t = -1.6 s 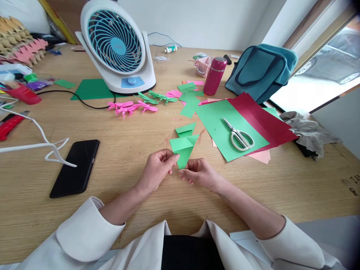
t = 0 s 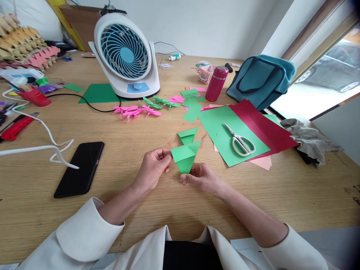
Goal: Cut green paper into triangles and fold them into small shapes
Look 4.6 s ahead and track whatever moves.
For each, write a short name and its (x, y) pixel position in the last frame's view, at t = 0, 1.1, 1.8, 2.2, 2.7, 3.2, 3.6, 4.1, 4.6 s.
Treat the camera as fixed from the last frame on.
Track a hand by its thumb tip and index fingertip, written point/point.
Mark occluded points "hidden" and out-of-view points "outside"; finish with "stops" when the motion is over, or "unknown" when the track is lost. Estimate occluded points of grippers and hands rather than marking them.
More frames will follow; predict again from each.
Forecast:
folded green paper triangle: (185, 156) (195, 161) (193, 161) (192, 161) (194, 160) (194, 160) (192, 162) (191, 164) (189, 159)
left hand: (176, 157)/(173, 160) (180, 158)/(181, 161) (183, 157)/(179, 162) (184, 159)/(179, 165) (186, 161)/(181, 166) (186, 166)/(181, 170) (187, 169)/(178, 174) (186, 172)/(179, 175) (187, 169)/(176, 173)
right hand: (179, 177)/(183, 182) (185, 168)/(186, 169) (182, 172)/(187, 173) (181, 171)/(184, 173) (182, 169)/(184, 171) (184, 172)/(190, 176) (186, 174)/(191, 178) (187, 178)/(198, 179) (185, 172)/(190, 173)

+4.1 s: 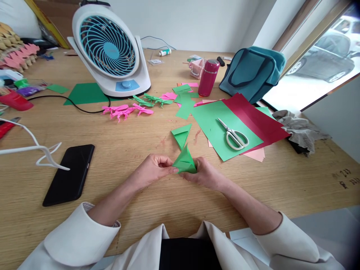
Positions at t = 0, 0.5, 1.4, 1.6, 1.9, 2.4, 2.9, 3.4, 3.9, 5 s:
folded green paper triangle: (185, 161) (183, 156) (179, 170) (175, 172) (173, 172) (177, 165) (182, 161) (181, 161) (175, 165) (178, 167)
left hand: (180, 170)/(173, 173) (181, 166)/(170, 171) (171, 174)/(168, 166) (167, 176)/(164, 169) (165, 176)/(162, 170) (170, 169)/(168, 157) (175, 169)/(172, 163) (177, 172)/(174, 172) (184, 177)/(174, 185) (186, 177)/(185, 175)
right hand: (182, 175)/(192, 176) (179, 170)/(185, 171) (202, 191)/(191, 187) (198, 201)/(187, 197) (197, 191)/(188, 186) (194, 185)/(193, 168) (199, 177)/(200, 180) (201, 173)/(204, 180) (197, 176)/(201, 182) (198, 177)/(201, 182)

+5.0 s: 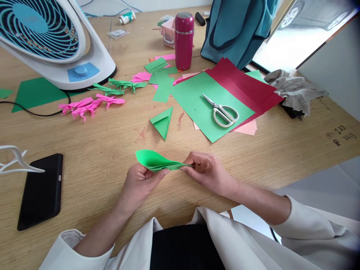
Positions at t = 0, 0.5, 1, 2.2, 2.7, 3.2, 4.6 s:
folded green paper triangle: (158, 161) (157, 186) (164, 176) (168, 183) (168, 188) (169, 180) (171, 182)
left hand: (170, 170)/(168, 168) (157, 177)/(163, 174) (150, 165)/(162, 160) (169, 171)/(167, 179) (174, 174)/(174, 178) (163, 166)/(161, 174) (162, 167)/(163, 171)
right hand: (182, 168)/(186, 173) (186, 163)/(178, 161) (184, 160)/(189, 165) (180, 170)/(186, 173) (179, 174)/(181, 177) (183, 170)/(188, 174) (181, 175)/(174, 177)

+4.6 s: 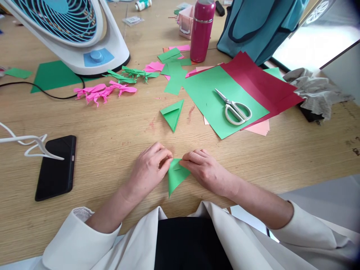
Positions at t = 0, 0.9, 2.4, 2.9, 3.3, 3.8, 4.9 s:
folded green paper triangle: (177, 173) (183, 170) (179, 173) (179, 173) (179, 172) (178, 172) (189, 161)
left hand: (169, 158)/(170, 161) (183, 187)/(184, 167) (164, 202)/(179, 174) (160, 209)/(178, 180) (156, 209)/(176, 186) (152, 212)/(172, 198) (194, 180)/(190, 154)
right hand: (188, 167)/(180, 169) (200, 188)/(187, 171) (202, 183)/(186, 168) (202, 183)/(186, 168) (202, 183)/(187, 168) (202, 184)/(187, 168) (201, 183)/(190, 167)

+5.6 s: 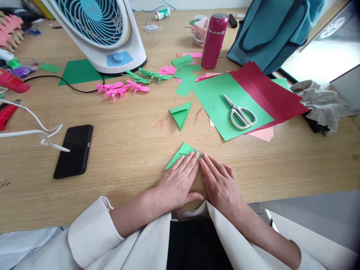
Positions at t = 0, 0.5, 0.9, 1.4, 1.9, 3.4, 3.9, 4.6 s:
folded green paper triangle: (183, 154) (183, 154) (187, 154) (188, 154) (186, 152) (191, 155) (189, 155) (185, 157)
left hand: (206, 197)/(201, 162) (210, 195)/(196, 157) (209, 190)/(191, 155) (207, 187)/(190, 155) (203, 190)/(193, 157) (201, 174)/(189, 148) (192, 176)/(185, 149) (173, 160)/(170, 164)

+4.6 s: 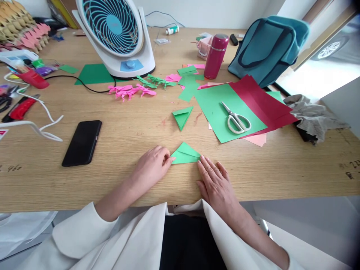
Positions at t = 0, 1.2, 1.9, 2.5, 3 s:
folded green paper triangle: (184, 154) (173, 141) (174, 142) (177, 146) (176, 147)
left hand: (172, 156)/(169, 160) (169, 135)/(162, 141) (175, 143)/(167, 144) (175, 143)/(168, 150) (169, 138)/(173, 140)
right hand: (199, 180)/(197, 162) (172, 148)/(179, 151) (174, 151)/(180, 155) (172, 152)/(177, 156) (172, 153)/(176, 157)

